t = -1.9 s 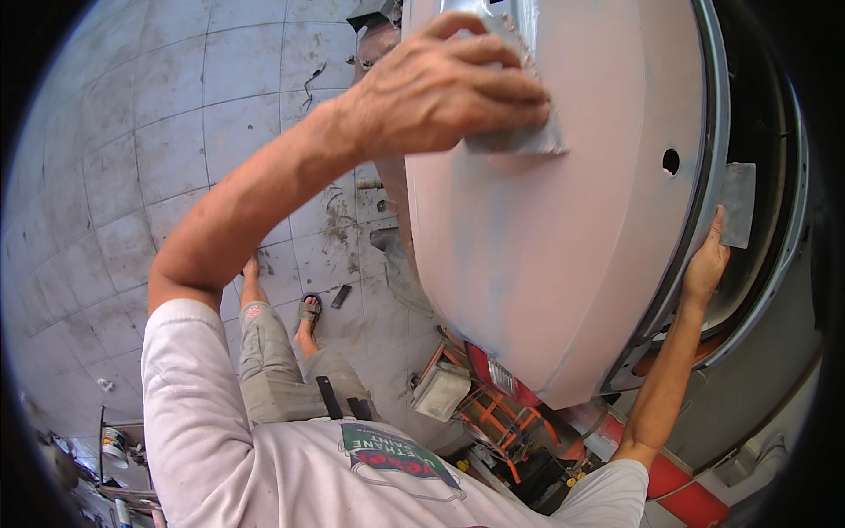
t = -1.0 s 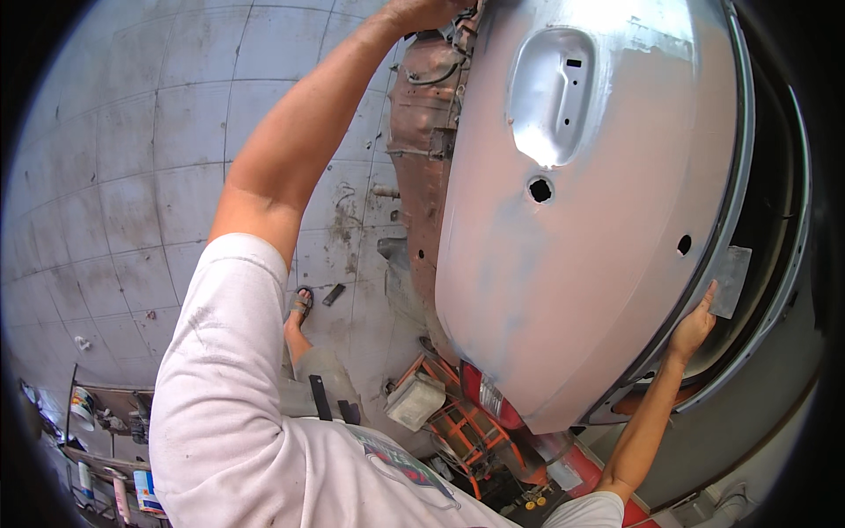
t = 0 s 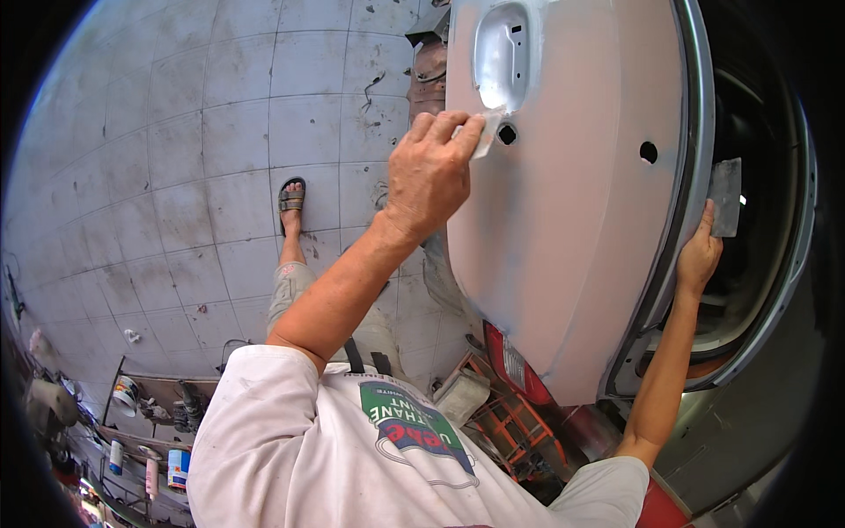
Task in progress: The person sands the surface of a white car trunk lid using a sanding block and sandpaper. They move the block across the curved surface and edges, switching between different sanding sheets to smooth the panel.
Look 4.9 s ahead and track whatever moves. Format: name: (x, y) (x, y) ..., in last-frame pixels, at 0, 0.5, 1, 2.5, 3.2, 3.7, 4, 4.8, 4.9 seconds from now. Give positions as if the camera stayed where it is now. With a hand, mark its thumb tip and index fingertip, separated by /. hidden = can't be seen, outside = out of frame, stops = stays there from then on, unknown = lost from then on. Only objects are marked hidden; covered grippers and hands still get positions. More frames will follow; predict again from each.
metal spreader with pink filler on its edge: (481, 133) (456, 89) (335, 129) (421, 122) (477, 110) (434, 136) (445, 126) (442, 151) (442, 156)
plain gray metal spreader: (723, 198) (730, 219) (728, 238) (716, 250) (708, 238) stops
left hand: (458, 148)/(477, 123) (446, 98)/(468, 73) (337, 111)/(325, 92) (419, 100)/(417, 89) (459, 92)/(459, 88) (429, 135)/(431, 115) (437, 122)/(441, 101) (442, 143)/(436, 132) (442, 146)/(436, 135)
right hand: (711, 202)/(697, 203) (709, 231)/(702, 221) (718, 238)/(721, 227) (715, 250)/(685, 258) (705, 233)/(679, 245) stops

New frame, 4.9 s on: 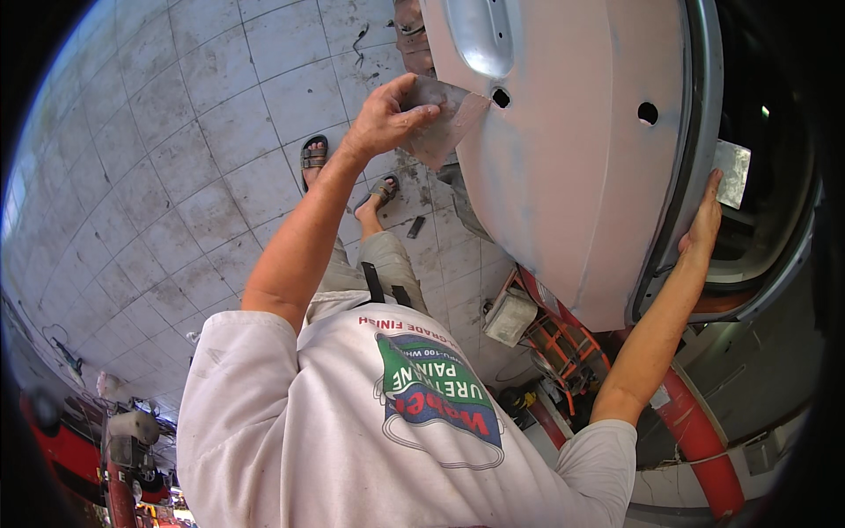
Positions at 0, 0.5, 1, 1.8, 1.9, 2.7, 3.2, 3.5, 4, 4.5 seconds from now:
metal spreader with pink filler on its edge: (442, 120) (449, 133) (458, 147) (501, 160) (494, 151) (437, 120) (444, 126) (457, 147) (464, 157) (500, 171)
left hand: (440, 112)/(432, 100) (448, 121)/(441, 111) (454, 129)/(448, 120) (485, 146)/(486, 143) (476, 135)/(480, 131) (436, 112)/(431, 100) (442, 118)/(439, 102) (452, 129)/(445, 121) (459, 138)/(453, 129) (489, 149)/(487, 136)

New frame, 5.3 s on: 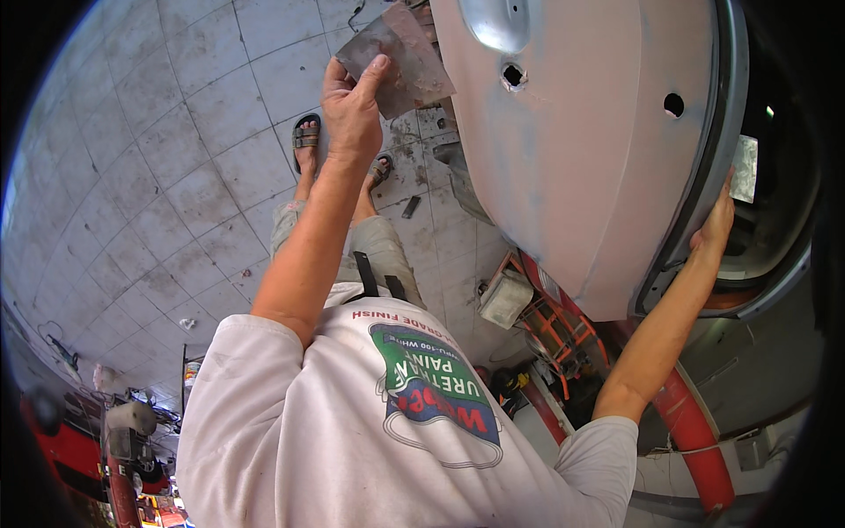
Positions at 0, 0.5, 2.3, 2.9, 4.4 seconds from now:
metal spreader with pink filler on its edge: (397, 62) (459, 162) (417, 122) (344, 105) (405, 462)
plain gray metal spreader: (743, 169) (743, 169) (738, 168) (724, 163) (482, 443)
left hand: (386, 57)/(384, 54) (484, 146)/(485, 99) (457, 47)/(440, 64) (320, 72)/(338, 89) (370, 454)/(394, 471)
right hand: (732, 169)/(709, 165) (733, 168)/(709, 165) (729, 169)/(701, 168) (731, 169)/(697, 164) (481, 456)/(535, 436)

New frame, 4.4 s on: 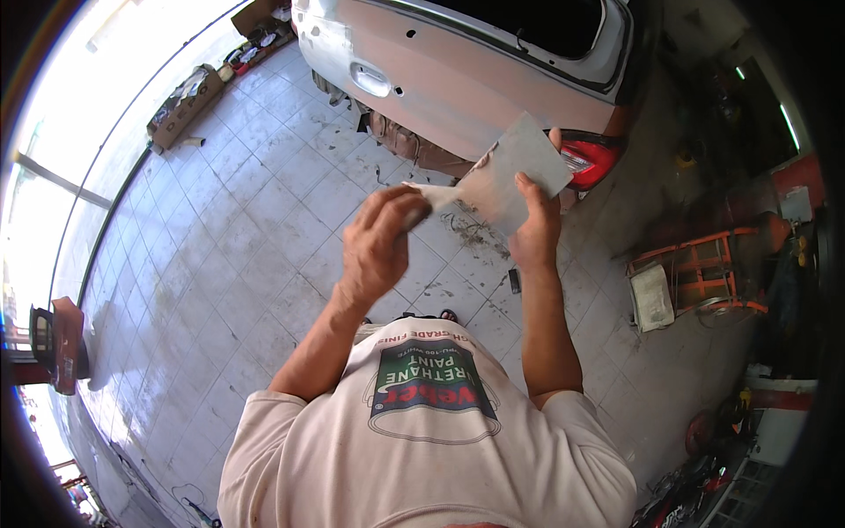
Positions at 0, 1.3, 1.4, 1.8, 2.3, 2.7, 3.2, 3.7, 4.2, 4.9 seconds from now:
metal spreader with pink filler on its edge: (429, 197) (230, 189) (240, 212) (255, 216) (299, 220) (354, 69) (385, 33) (388, 31) (379, 24) (367, 21)
plain gray metal spreader: (512, 174) (315, 260) (337, 218) (329, 208) (413, 211) (510, 297) (519, 259) hidden hidden hidden
left hand: (408, 221)/(421, 204) (240, 217)/(232, 200) (237, 236)/(235, 220) (253, 238)/(252, 226) (290, 218)/(294, 211) (342, 84)/(348, 68) (380, 45)/(390, 29) (381, 39)/(388, 28) (368, 34)/(380, 23) (356, 31)/(367, 20)
right hand: (523, 181)/(546, 136) (305, 221)/(307, 222) (335, 196)/(335, 199) (337, 174)/(340, 187) (412, 201)/(423, 215) (505, 288)/(514, 297) (517, 262)/(523, 273) (505, 249)/(510, 260) (500, 246)/(505, 258) (498, 242)/(503, 253)

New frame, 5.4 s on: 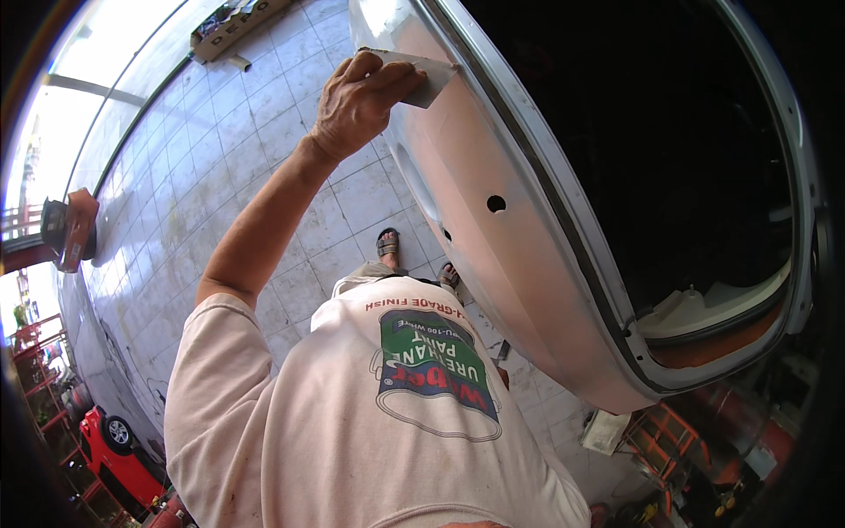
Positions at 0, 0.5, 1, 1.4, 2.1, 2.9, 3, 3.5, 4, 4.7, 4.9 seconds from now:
metal spreader with pink filler on its edge: (416, 77) (384, 29) (290, 158) (335, 200) (399, 122) (429, 123) (429, 125) (458, 187) (480, 158) (484, 142) (477, 127)
plain gray metal spreader: hidden hidden (464, 335) (389, 234) hidden hidden hidden hidden hidden hidden hidden
left hand: (395, 90)/(419, 75) (361, 34)/(378, 24) (287, 131)/(294, 118) (330, 177)/(334, 166) (396, 97)/(401, 86) (429, 101)/(429, 91) (430, 103)/(428, 92) (458, 163)/(459, 145) (469, 175)/(487, 156) (464, 153)/(485, 135) (456, 142)/(478, 125)
right hand: (490, 360)/(490, 367) (485, 361)/(485, 368) (466, 329)/(472, 326) (413, 223)/(402, 207) (469, 393)/(472, 399) (481, 375)/(482, 378) stops

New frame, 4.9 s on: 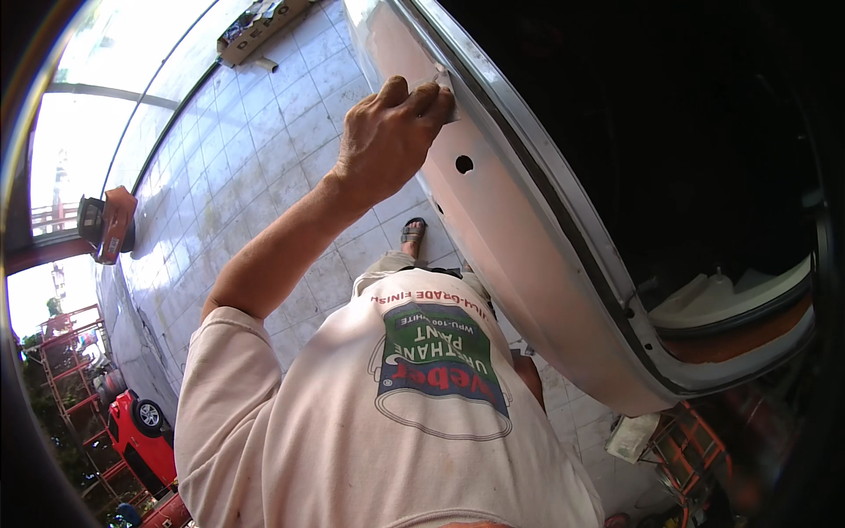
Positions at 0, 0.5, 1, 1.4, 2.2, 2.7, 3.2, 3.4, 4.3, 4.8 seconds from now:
metal spreader with pink filler on its edge: (441, 92) (427, 92) (259, 53) (376, 145) (392, 122) (278, 157) (316, 211) (306, 242) (389, 185) (431, 142)
plain gray metal spreader: hidden hidden hidden hidden hidden hidden (416, 270) (361, 216) (419, 414) (413, 406)
left hand: (423, 109)/(441, 90) (413, 104)/(434, 84) (281, 39)/(278, 29) (381, 125)/(394, 81) (418, 109)/(437, 80) (285, 112)/(295, 107) (334, 171)/(347, 193) (330, 205)/(358, 226) (382, 171)/(406, 155) (444, 141)/(466, 114)

